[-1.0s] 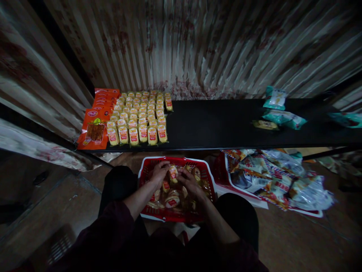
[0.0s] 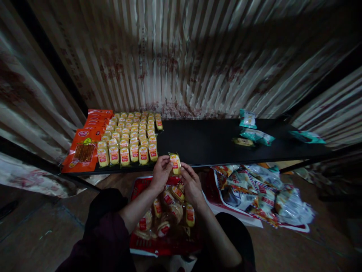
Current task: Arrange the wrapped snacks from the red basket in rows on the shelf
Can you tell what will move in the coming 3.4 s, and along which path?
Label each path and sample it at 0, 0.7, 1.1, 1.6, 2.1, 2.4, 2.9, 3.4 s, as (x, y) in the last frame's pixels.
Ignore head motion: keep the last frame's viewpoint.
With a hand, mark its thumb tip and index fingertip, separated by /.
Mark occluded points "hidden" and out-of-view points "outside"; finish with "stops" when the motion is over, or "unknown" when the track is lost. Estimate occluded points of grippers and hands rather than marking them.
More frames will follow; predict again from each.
yellow wrapped cake with red label: (175, 164) (172, 154) (171, 153) (172, 154) (171, 153) (173, 151) (174, 150) (175, 147)
left hand: (173, 164)/(170, 159) (175, 159)/(176, 155) (172, 155)/(172, 152) (171, 155)/(171, 152) (171, 155)/(170, 153) (172, 154)/(173, 150) (169, 152)/(171, 146) (173, 155)/(174, 147)
right hand: (181, 169)/(180, 165) (178, 162)/(175, 157) (179, 161)/(175, 157) (179, 161)/(175, 156) (176, 159)/(173, 154) (176, 160)/(176, 152) (172, 158)/(175, 152) (179, 152)/(178, 148)

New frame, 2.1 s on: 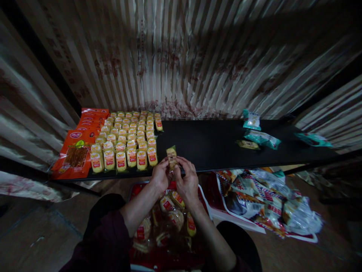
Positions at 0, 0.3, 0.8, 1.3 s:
yellow wrapped cake with red label: (172, 158) (174, 156) (174, 154) (176, 152)
left hand: (171, 160)/(170, 158) (172, 160)/(173, 154) (169, 157)/(171, 150) (174, 161)/(174, 152)
right hand: (177, 166)/(174, 160) (178, 166)/(177, 157) (173, 163)/(176, 156) (180, 157)/(179, 152)

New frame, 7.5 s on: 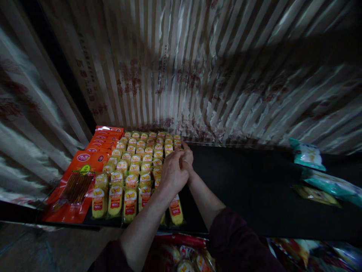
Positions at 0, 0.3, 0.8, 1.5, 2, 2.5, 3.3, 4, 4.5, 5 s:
yellow wrapped cake with red label: (178, 147) (178, 147) (177, 147) (179, 156) stops
left hand: (183, 161)/(187, 154) (178, 158)/(182, 150) (172, 155)/(174, 149) (166, 154)/(169, 148) (166, 161)/(171, 154) (184, 235)/(187, 212) (182, 215)/(182, 199) (187, 229)/(190, 208) outside outside
right hand: (177, 148)/(180, 142) (177, 148)/(182, 141) (178, 143)/(184, 140) (184, 152)/(185, 147) (197, 177)/(192, 169) (182, 182)/(179, 177) (180, 174)/(176, 167) (193, 182)/(185, 173) (231, 262)/(208, 247) outside

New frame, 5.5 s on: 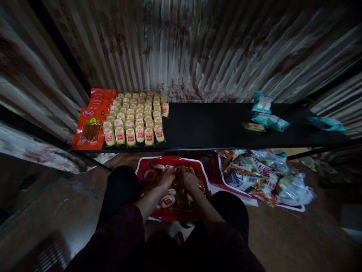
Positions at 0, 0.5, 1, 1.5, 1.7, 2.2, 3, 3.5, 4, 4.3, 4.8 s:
yellow wrapped cake with red label: hidden (177, 172) (179, 167) (180, 162) (182, 158) (184, 144) (186, 133) stops
right hand: (181, 174)/(180, 167) (180, 174)/(177, 168) (182, 165)/(180, 160) (185, 165)/(184, 155) (187, 163)/(186, 152) (187, 151)/(187, 143) (188, 141)/(189, 134) (188, 143)/(188, 134) (190, 143)/(186, 138) (188, 144)/(187, 135) (187, 144)/(186, 134)

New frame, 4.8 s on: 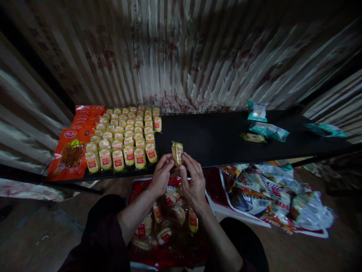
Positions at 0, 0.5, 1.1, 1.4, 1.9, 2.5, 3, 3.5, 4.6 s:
yellow wrapped cake with red label: (178, 153) (178, 151) (175, 143) (172, 139) (169, 132) (163, 128) (159, 129) stops
left hand: (174, 161)/(175, 158) (177, 164)/(175, 154) (171, 160)/(175, 147) (171, 157)/(174, 143) (169, 148)/(171, 134) (166, 135)/(165, 130) (167, 136)/(165, 131) (165, 134)/(164, 130) (171, 140)/(169, 133)
right hand: (182, 168)/(180, 155) (180, 161)/(181, 155) (176, 151)/(176, 144) (172, 145)/(174, 140) (168, 137)/(170, 134) (164, 134)/(163, 132) (165, 136)/(162, 132) (163, 130)/(162, 126) (169, 131)/(167, 129)

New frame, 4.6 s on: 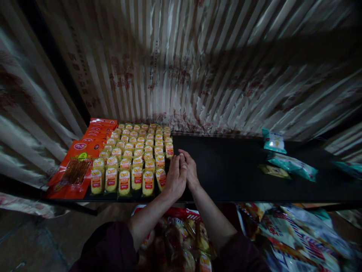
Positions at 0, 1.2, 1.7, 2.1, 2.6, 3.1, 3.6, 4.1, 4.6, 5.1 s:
yellow wrapped cake with red label: (161, 256) (161, 256) (161, 256) (161, 256) (161, 256) (158, 256) (166, 241) (172, 241) (172, 240) (167, 238)

